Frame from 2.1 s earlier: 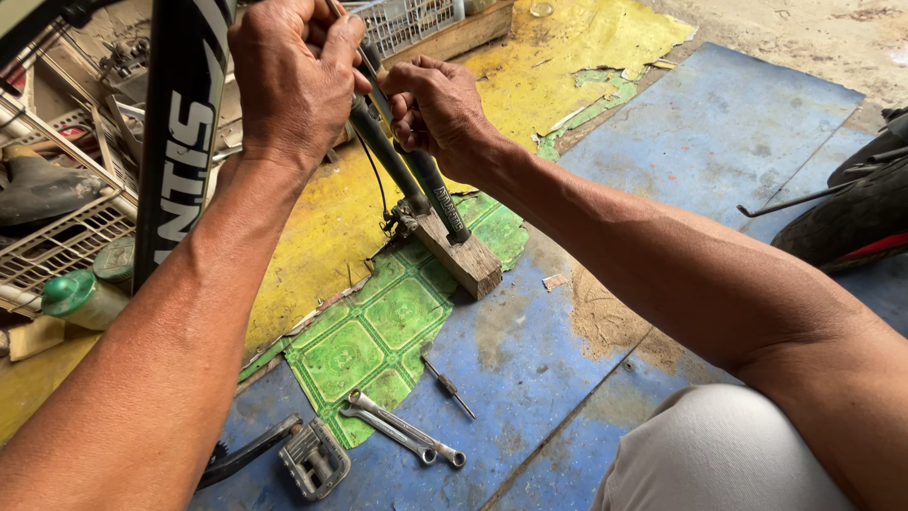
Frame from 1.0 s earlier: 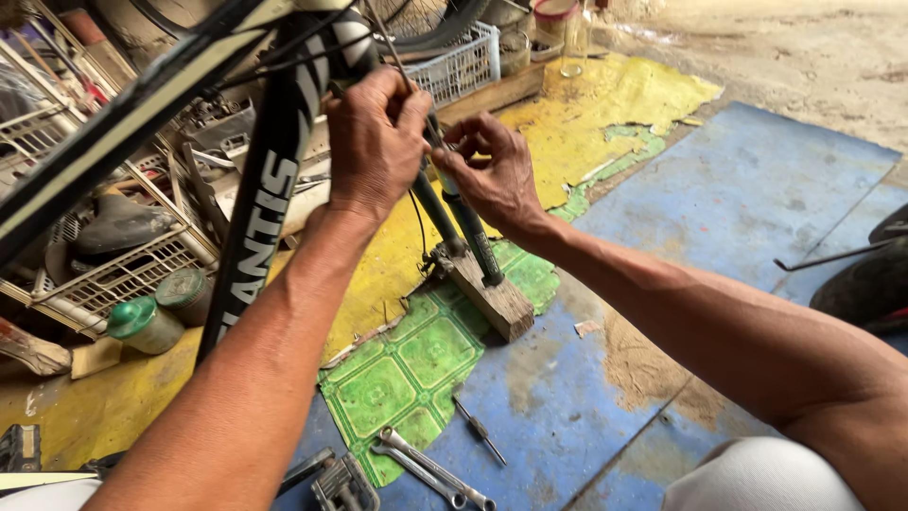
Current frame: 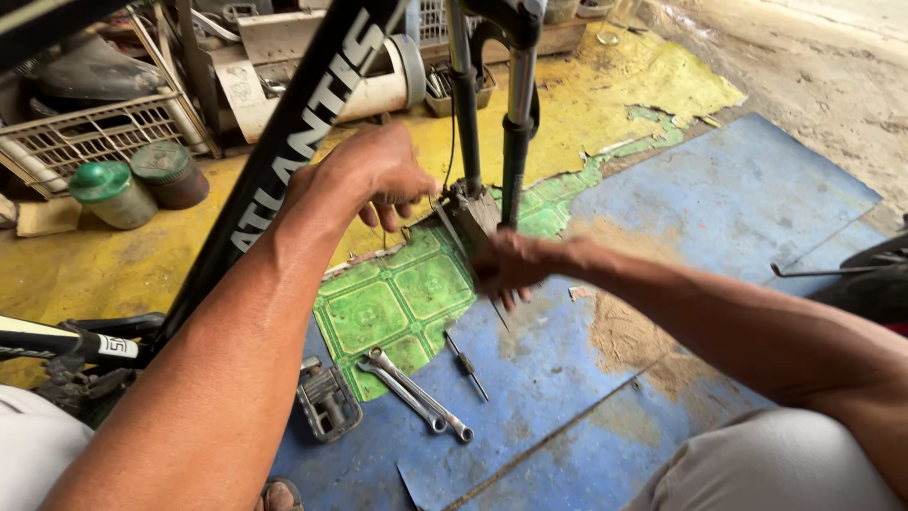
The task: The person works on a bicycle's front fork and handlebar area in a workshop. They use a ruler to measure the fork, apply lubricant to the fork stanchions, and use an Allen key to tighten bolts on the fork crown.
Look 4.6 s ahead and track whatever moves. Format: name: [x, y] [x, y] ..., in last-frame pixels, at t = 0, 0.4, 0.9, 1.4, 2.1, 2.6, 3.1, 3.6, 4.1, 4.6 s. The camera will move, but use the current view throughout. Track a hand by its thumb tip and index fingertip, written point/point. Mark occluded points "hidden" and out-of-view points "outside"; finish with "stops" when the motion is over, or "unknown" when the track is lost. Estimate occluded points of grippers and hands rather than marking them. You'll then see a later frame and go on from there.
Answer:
thin bent metal rod: [470, 264] [467, 322] [461, 311] stops
left hand: [432, 189]/[410, 198] [470, 123]/[451, 136] outside unknown
right hand: [477, 292]/[485, 294] [469, 335]/[484, 336] [351, 94]/[371, 122] unknown

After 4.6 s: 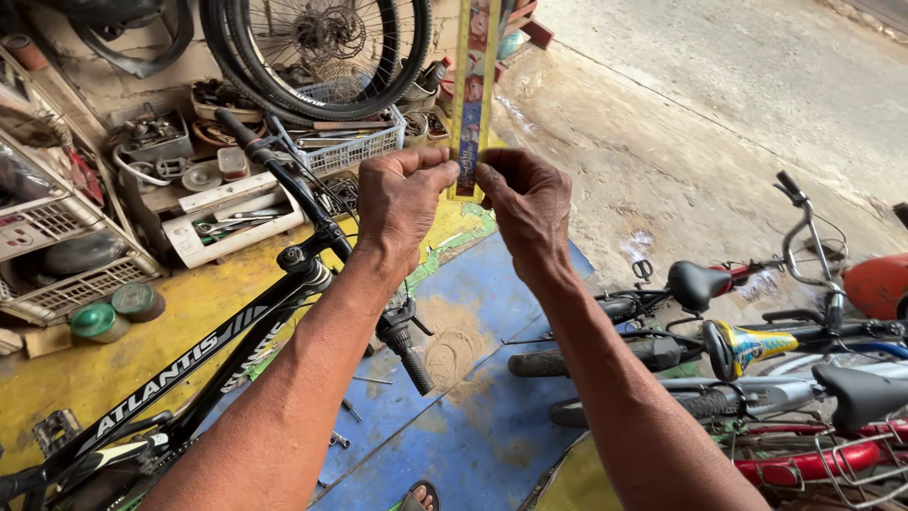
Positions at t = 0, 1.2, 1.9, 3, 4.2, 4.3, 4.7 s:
yellow cartoon-print ruler: [474, 82] [456, 252] [407, 276] [363, 286] [357, 295] stops
left hand: [456, 165]/[457, 154] [345, 293]/[346, 291] [376, 310]/[377, 304] [361, 302]/[360, 296] [357, 302]/[356, 298] stops
right hand: [478, 167]/[478, 161] [448, 292]/[451, 289] [396, 304]/[397, 302] [367, 306]/[368, 304] [364, 310]/[363, 306] stops

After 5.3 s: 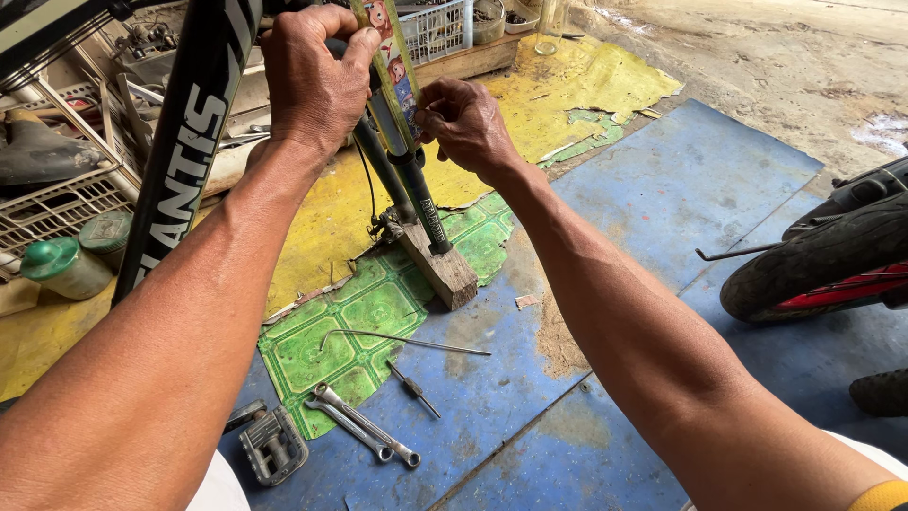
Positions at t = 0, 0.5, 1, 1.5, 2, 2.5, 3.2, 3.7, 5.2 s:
yellow cartoon-print ruler: [389, 47] [386, 57] [386, 68] [393, 76] [389, 60] [418, 104] outside outside outside
left hand: [373, 29]/[367, 45] [368, 27]/[366, 37] [370, 37]/[375, 37] [371, 44]/[376, 42] [368, 35]/[370, 40] [382, 109]/[368, 86] outside unknown
right hand: [412, 109]/[410, 104] [409, 108]/[406, 102] [411, 108]/[404, 105] [415, 104]/[407, 100] [412, 102]/[411, 108] [483, 196]/[490, 202] outside outside outside

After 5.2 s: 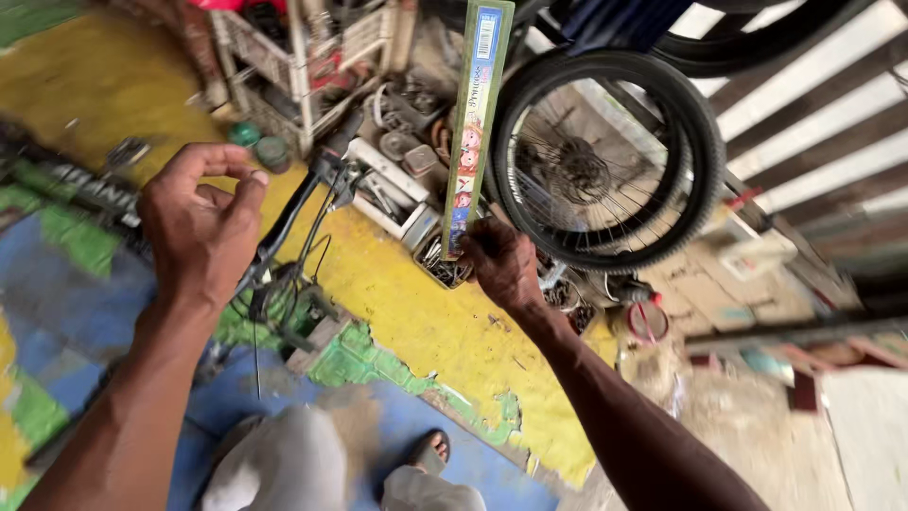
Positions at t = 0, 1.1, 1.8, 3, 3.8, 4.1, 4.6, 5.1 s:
yellow cartoon-print ruler: [474, 131] [393, 88] [354, 123] [265, 236] [267, 241] stops
left hand: [260, 182]/[244, 162] [338, 173]/[319, 161] [342, 248]/[334, 239] [277, 269]/[276, 266] [268, 265]/[263, 266] [263, 263]/[260, 265] [259, 264]/[255, 265] [263, 265]/[263, 267]
right hand: [464, 243]/[463, 239] [430, 166]/[427, 168] [385, 183]/[384, 185] [280, 244]/[277, 244] stops

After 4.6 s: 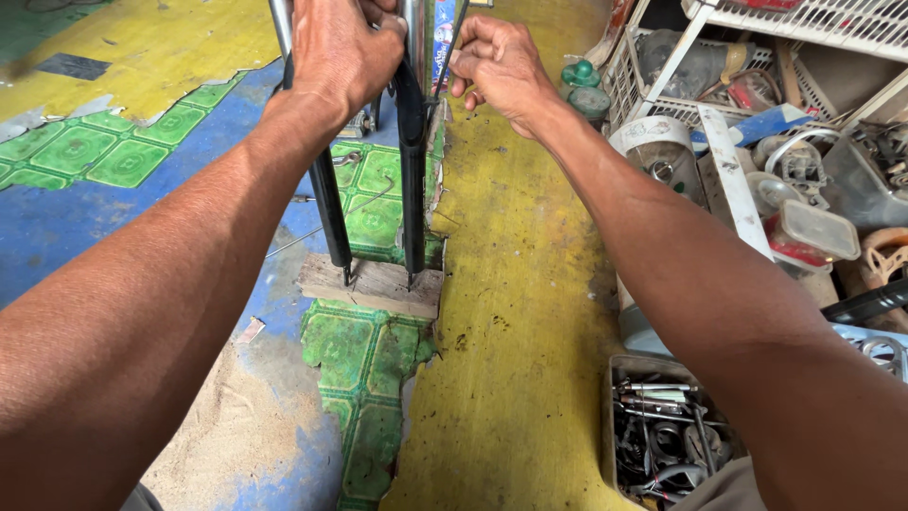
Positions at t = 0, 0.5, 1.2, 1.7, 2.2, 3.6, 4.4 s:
yellow cartoon-print ruler: [444, 28] [445, 26] [443, 42] [444, 48] [442, 44] [446, 46] [445, 52]
left hand: [388, 21]/[383, 17] [390, 29]/[384, 22] [389, 25]/[383, 25] [391, 30]/[376, 34] [390, 29]/[380, 25] [401, 3]/[379, 30] [405, 3]/[386, 38]

